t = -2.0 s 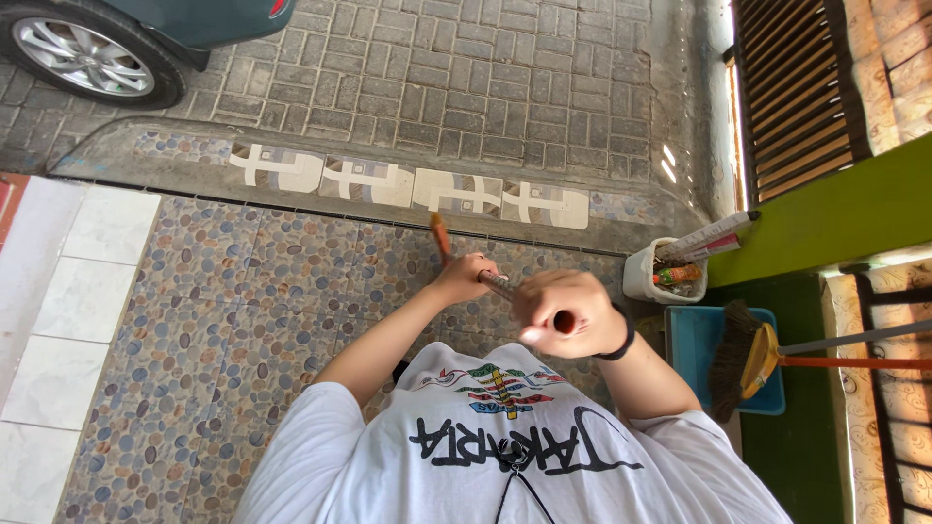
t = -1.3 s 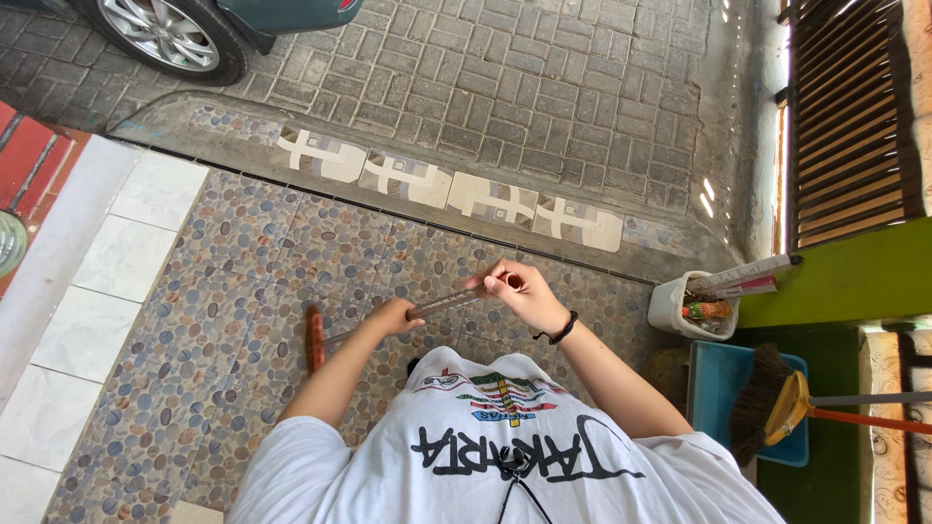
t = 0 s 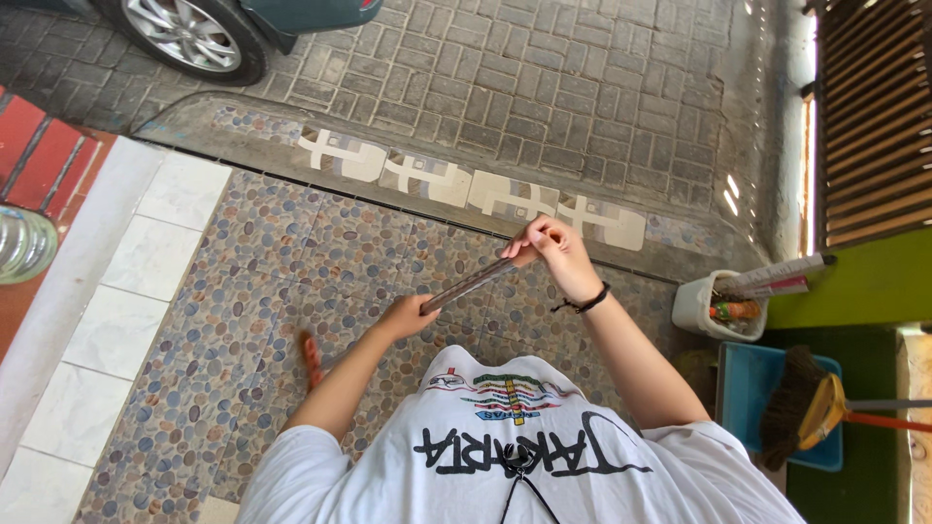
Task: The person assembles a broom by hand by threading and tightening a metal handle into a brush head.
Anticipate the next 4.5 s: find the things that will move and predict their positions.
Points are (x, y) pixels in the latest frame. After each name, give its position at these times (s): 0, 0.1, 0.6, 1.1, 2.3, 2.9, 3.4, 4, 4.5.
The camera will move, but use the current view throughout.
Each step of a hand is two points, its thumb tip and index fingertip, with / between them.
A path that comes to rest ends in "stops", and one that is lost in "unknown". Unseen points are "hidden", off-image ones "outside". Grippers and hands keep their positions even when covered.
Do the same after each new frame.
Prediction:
broom with metal handle and orange head: (433, 304) (418, 311) (425, 305) (451, 283) (378, 334) (413, 300) (377, 351) (378, 356) (409, 322)
left hand: (438, 313)/(429, 313) (424, 321)/(416, 321) (437, 314)/(433, 314) (471, 278)/(468, 272) (398, 333)/(392, 319) (444, 277)/(436, 275) (400, 342)/(393, 343) (401, 343)/(400, 337) (440, 292)/(434, 288)
right hand: (531, 232)/(528, 246) (509, 236)/(503, 250) (466, 292)/(484, 299) (433, 378)/(462, 363) (408, 305)/(401, 308) (418, 401)/(407, 400) (417, 280)/(404, 276) (394, 365)/(397, 360) (400, 458)/(409, 432)

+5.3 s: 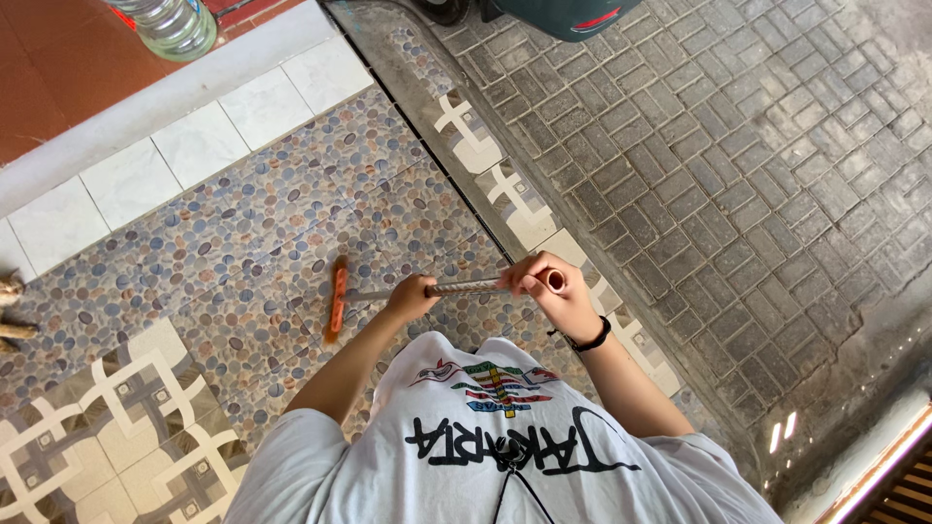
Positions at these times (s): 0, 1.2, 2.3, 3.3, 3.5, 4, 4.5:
broom with metal handle and orange head: (435, 290) (410, 285) (413, 265) (317, 292) (321, 299) (391, 277) (348, 280)
left hand: (441, 293)/(432, 295) (422, 294)/(410, 291) (444, 272)/(438, 274) (332, 301)/(327, 298) (337, 304)/(335, 305) (417, 275)/(415, 269) (379, 286)/(370, 275)
right hand: (521, 280)/(524, 288) (502, 268)/(508, 276) (356, 331)/(381, 322) (379, 250)/(371, 253) (360, 267)/(360, 273) (371, 300)/(399, 303) (440, 251)/(450, 263)

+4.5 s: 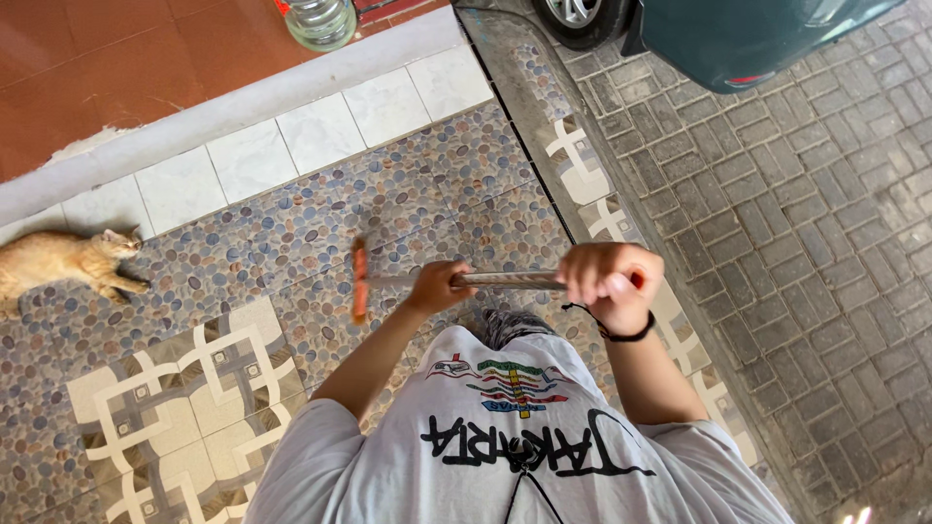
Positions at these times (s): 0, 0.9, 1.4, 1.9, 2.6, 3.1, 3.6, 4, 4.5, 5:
broom with metal handle and orange head: (463, 279) (467, 277) (509, 279) (402, 295) (513, 274) (494, 262) (404, 275) (447, 249) (446, 225) (337, 233)
left hand: (470, 289)/(464, 276) (480, 284)/(474, 284) (506, 286)/(502, 279) (405, 298)/(397, 296) (514, 281)/(515, 278) (492, 264)/(485, 262) (406, 280)/(398, 280) (455, 261)/(453, 262) (479, 240)/(467, 242) (352, 250)/(346, 251)
right hand: (607, 276)/(604, 289) (489, 279)/(515, 288) (611, 296)/(622, 308) (475, 285)/(464, 274) (525, 320)/(556, 317) (603, 271)/(612, 279) (480, 266)/(467, 252) (489, 248)/(511, 259) (427, 254)/(456, 259) (413, 208)/(406, 195)

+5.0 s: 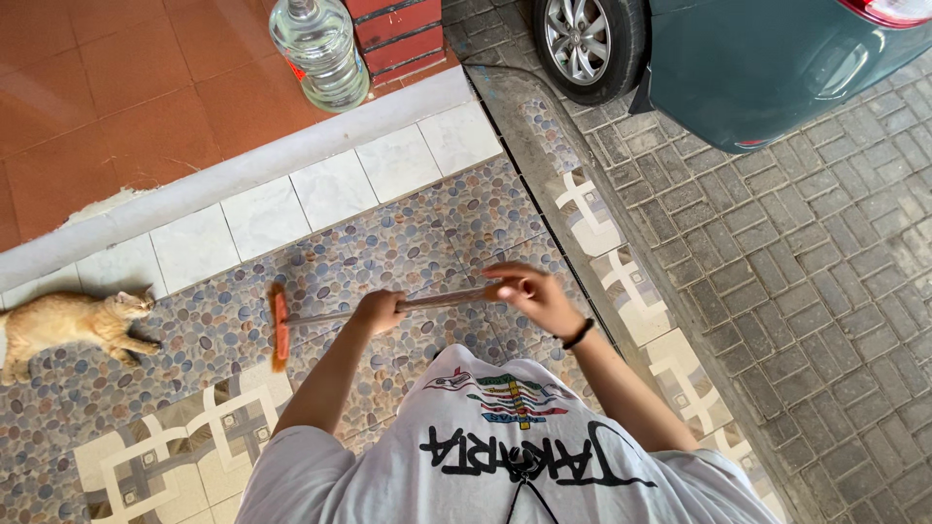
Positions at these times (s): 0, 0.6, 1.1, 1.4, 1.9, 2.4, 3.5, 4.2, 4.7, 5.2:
broom with metal handle and orange head: (406, 304) (467, 299) (517, 295) (464, 289) (399, 293) (484, 278) (414, 277) (517, 262) (531, 257) (441, 253)
left hand: (408, 311)/(402, 311) (475, 303)/(476, 303) (535, 302)/(525, 296) (474, 300)/(469, 290) (404, 296)/(398, 296) (494, 286)/(497, 279) (417, 283)/(410, 286) (525, 283)/(523, 279) (530, 271)/(525, 267) (436, 264)/(435, 260)
right hand: (502, 293)/(490, 278) (532, 299)/(543, 318) (531, 345)/(558, 351) (586, 286)/(579, 302) (461, 293)/(452, 282) (487, 303)/(513, 310) (485, 271)/(475, 264) (522, 281)/(552, 285) (631, 260)/(645, 274) (514, 237)/(507, 240)

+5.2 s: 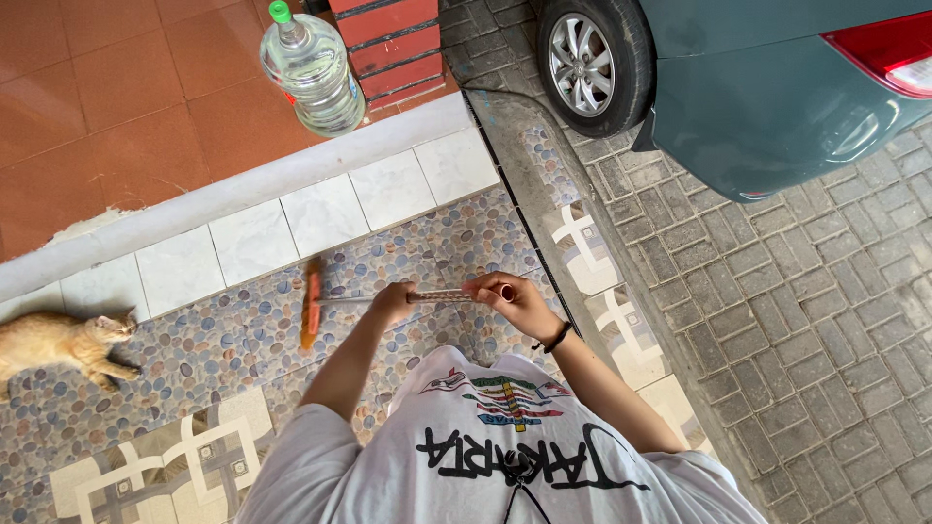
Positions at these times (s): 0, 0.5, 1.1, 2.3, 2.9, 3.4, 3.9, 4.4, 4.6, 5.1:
broom with metal handle and orange head: (417, 297) (500, 267) (578, 248) (497, 190) (493, 212) (384, 213) (413, 211) (483, 219) (465, 213) (376, 210)
left hand: (416, 302)/(416, 298) (502, 279)/(497, 280) (592, 266)/(578, 260) (512, 214)/(504, 214) (509, 238)/(508, 231) (396, 235)/(387, 233) (432, 232)/(427, 235) (508, 243)/(497, 241) (485, 240)/(480, 237) (390, 229)/(379, 227)
right hand: (484, 293)/(478, 295) (570, 250)/(580, 271) (692, 229)/(698, 260) (531, 141)/(536, 165) (546, 184)/(553, 211) (463, 200)/(454, 201) (457, 189)/(459, 207) (490, 180)/(501, 207) (540, 184)/(541, 217) (448, 197)/(442, 191)

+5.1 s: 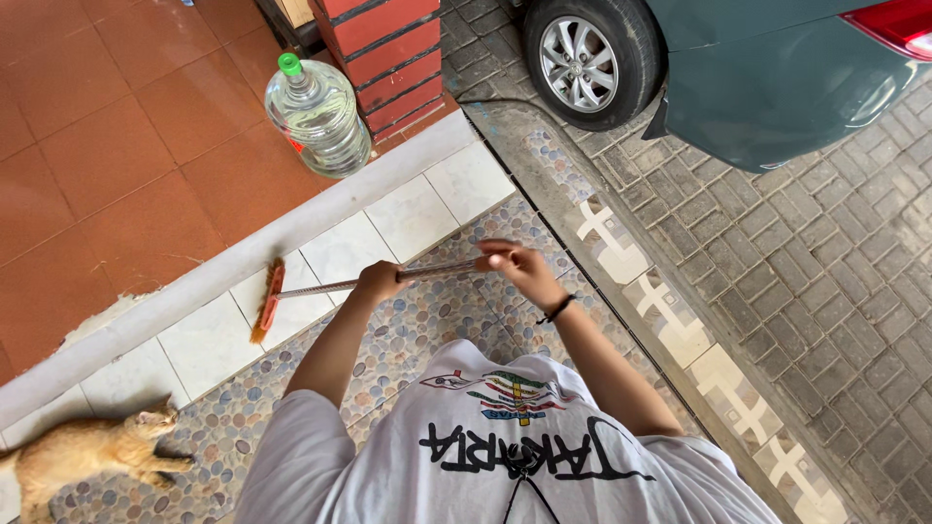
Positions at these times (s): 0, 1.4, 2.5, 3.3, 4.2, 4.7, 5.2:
broom with metal handle and orange head: (406, 275) (497, 275) (549, 264) (459, 253) (576, 265) (540, 247) (451, 253)
left hand: (416, 283)/(404, 282) (497, 282)/(486, 285) (559, 280)/(555, 277) (465, 264)/(450, 265) (579, 278)/(572, 276) (533, 257)/(526, 258) (451, 264)/(439, 263)
right hand: (493, 260)/(482, 251) (625, 267)/(620, 284) (559, 284)/(583, 294) (562, 219)/(561, 234) (606, 271)/(627, 285) (665, 251)/(670, 272) (523, 262)/(516, 263)

